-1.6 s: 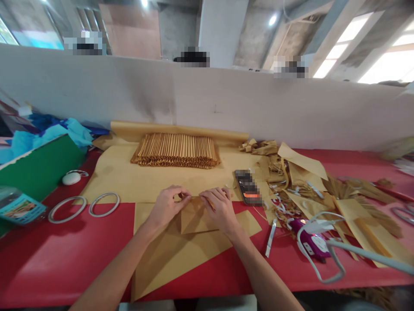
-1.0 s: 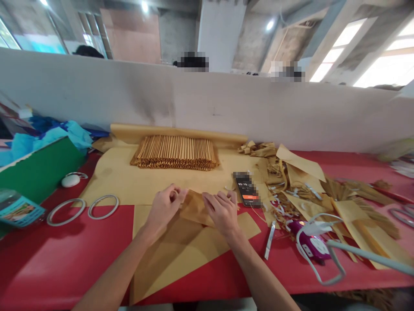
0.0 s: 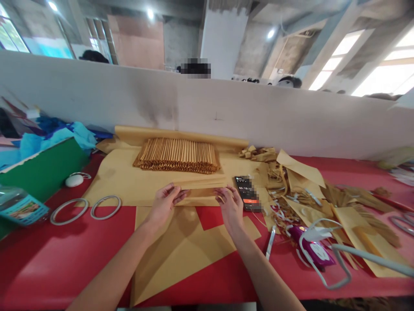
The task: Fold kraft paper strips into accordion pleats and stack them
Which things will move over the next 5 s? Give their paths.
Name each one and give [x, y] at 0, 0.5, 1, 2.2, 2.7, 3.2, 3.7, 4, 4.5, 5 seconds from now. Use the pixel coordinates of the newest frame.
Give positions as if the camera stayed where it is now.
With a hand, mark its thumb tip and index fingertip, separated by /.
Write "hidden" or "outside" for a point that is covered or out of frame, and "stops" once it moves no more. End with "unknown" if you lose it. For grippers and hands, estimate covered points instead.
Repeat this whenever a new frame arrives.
small pleated kraft paper sheet: [201, 193] [200, 194] [200, 194] [199, 194] [197, 193] [197, 193] [191, 194] [191, 195] [192, 193] [190, 191]
left hand: [184, 187]/[178, 191] [184, 188]/[180, 191] [184, 188]/[178, 192] [191, 191]/[189, 192] [189, 189]/[188, 191] [191, 190]/[190, 191] [201, 196]/[202, 196] [200, 196]/[201, 195] [199, 196]/[200, 197] [199, 196]/[197, 201]
right hand: [224, 188]/[227, 188] [220, 190]/[226, 183] [221, 189]/[226, 186] [217, 190]/[221, 190] [214, 192]/[212, 194] [214, 192]/[213, 197] [208, 195]/[209, 201] [208, 195]/[209, 202] [209, 195]/[210, 203] [202, 198]/[200, 199]

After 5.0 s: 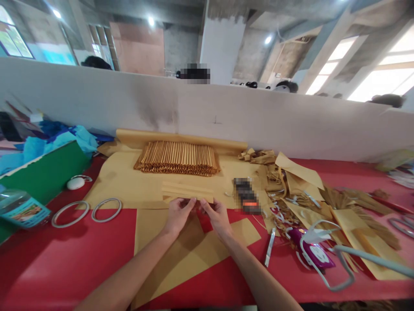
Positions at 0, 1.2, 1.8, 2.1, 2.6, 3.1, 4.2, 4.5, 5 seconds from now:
small pleated kraft paper sheet: [190, 194] [188, 193] [195, 196] [194, 195] [197, 194] [199, 196] [195, 205] [194, 215] [198, 226]
left hand: [199, 199]/[197, 204] [195, 197]/[193, 204] [181, 189]/[179, 191] [177, 187]/[173, 190] [178, 187]/[173, 188] [178, 188]/[180, 186] [180, 192]/[182, 192] [184, 195]/[184, 192] [189, 206]/[190, 205]
right hand: [202, 200]/[200, 202] [203, 200]/[204, 204] [212, 196]/[213, 202] [212, 196]/[214, 201] [220, 193]/[229, 189] [222, 193]/[224, 191] [213, 198]/[208, 196] [210, 200]/[205, 198] [203, 206]/[196, 206]

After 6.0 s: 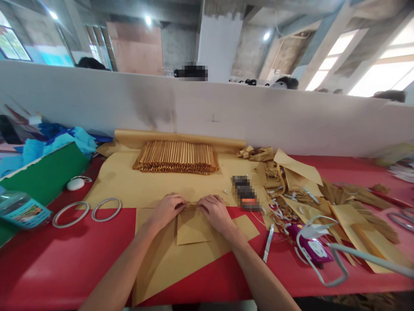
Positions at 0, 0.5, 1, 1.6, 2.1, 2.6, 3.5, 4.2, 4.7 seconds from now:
small pleated kraft paper sheet: [196, 224] [196, 219] [192, 200] [176, 216] [185, 224] [186, 224] [188, 230] [188, 231] [192, 224]
left hand: [185, 205]/[188, 207] [188, 198]/[188, 199] [193, 196]/[191, 204] [182, 190]/[182, 198] [199, 204]/[201, 208] [200, 205]/[207, 203] [202, 202]/[202, 207] [202, 204]/[204, 208] [201, 205]/[204, 210]
right hand: [200, 205]/[197, 207] [202, 201]/[198, 198] [198, 204]/[193, 202] [207, 202]/[204, 190] [200, 202]/[202, 205] [202, 201]/[200, 203] [202, 201]/[201, 201] [202, 200]/[201, 203] [208, 196]/[207, 198]

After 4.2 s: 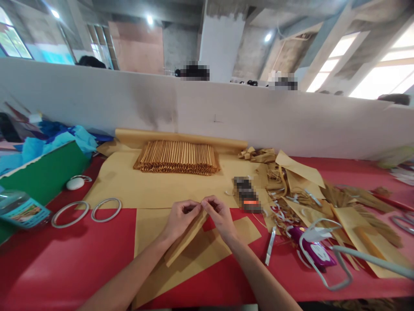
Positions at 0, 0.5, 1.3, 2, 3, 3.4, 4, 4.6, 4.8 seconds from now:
small pleated kraft paper sheet: [189, 233] [193, 225] [203, 207] [197, 201] [199, 195] [195, 194] [192, 194] [192, 198] [193, 198]
left hand: [204, 205]/[205, 209] [202, 207]/[205, 212] [195, 205]/[195, 211] [192, 203]/[196, 206] [191, 206]/[194, 208] [181, 199]/[182, 202] [177, 198]/[178, 200] [174, 198]/[175, 201] [175, 199]/[176, 203]
right hand: [204, 202]/[202, 205] [210, 197]/[208, 199] [217, 194]/[216, 198] [207, 202]/[201, 201] [200, 205]/[193, 207] [211, 199]/[205, 202] [213, 197]/[208, 200] [219, 202]/[208, 197] [218, 200]/[210, 195]

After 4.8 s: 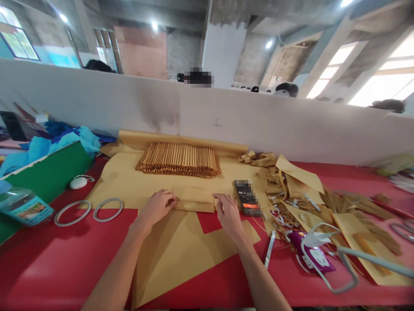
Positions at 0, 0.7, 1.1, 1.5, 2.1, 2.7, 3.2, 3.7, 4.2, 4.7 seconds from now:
small pleated kraft paper sheet: [194, 200] [189, 198] [189, 224] [190, 224] [190, 225] [190, 226] [190, 225] [191, 221] [195, 213] [192, 200]
left hand: [176, 201]/[177, 204] [194, 209]/[197, 209] [199, 209]/[198, 218] [202, 208]/[202, 216] [200, 208]/[201, 216] [200, 208]/[201, 213] [202, 208]/[201, 212] [197, 208]/[197, 212] [195, 210]/[196, 213] [184, 204]/[185, 206]
right hand: [219, 202]/[211, 197] [202, 207]/[200, 208] [205, 204]/[205, 206] [205, 204]/[204, 208] [205, 203]/[205, 209] [202, 207]/[202, 209] [205, 206]/[202, 210] [206, 204]/[204, 205] [206, 210]/[202, 210] [213, 202]/[209, 202]

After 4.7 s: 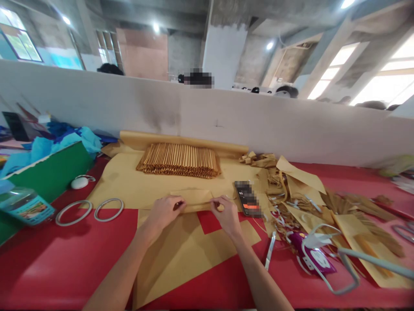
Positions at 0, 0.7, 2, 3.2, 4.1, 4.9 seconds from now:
small pleated kraft paper sheet: [192, 200] [194, 201] [194, 207] [204, 224] [196, 245] [193, 245]
left hand: [184, 204]/[185, 206] [181, 205]/[186, 206] [187, 214]/[191, 213] [196, 204]/[195, 208] [203, 210]/[203, 217] [201, 210]/[201, 216]
right hand: [213, 203]/[209, 203] [205, 205]/[202, 207] [201, 214]/[198, 214] [203, 208]/[201, 199] [204, 207]/[204, 208] [205, 205]/[204, 207]

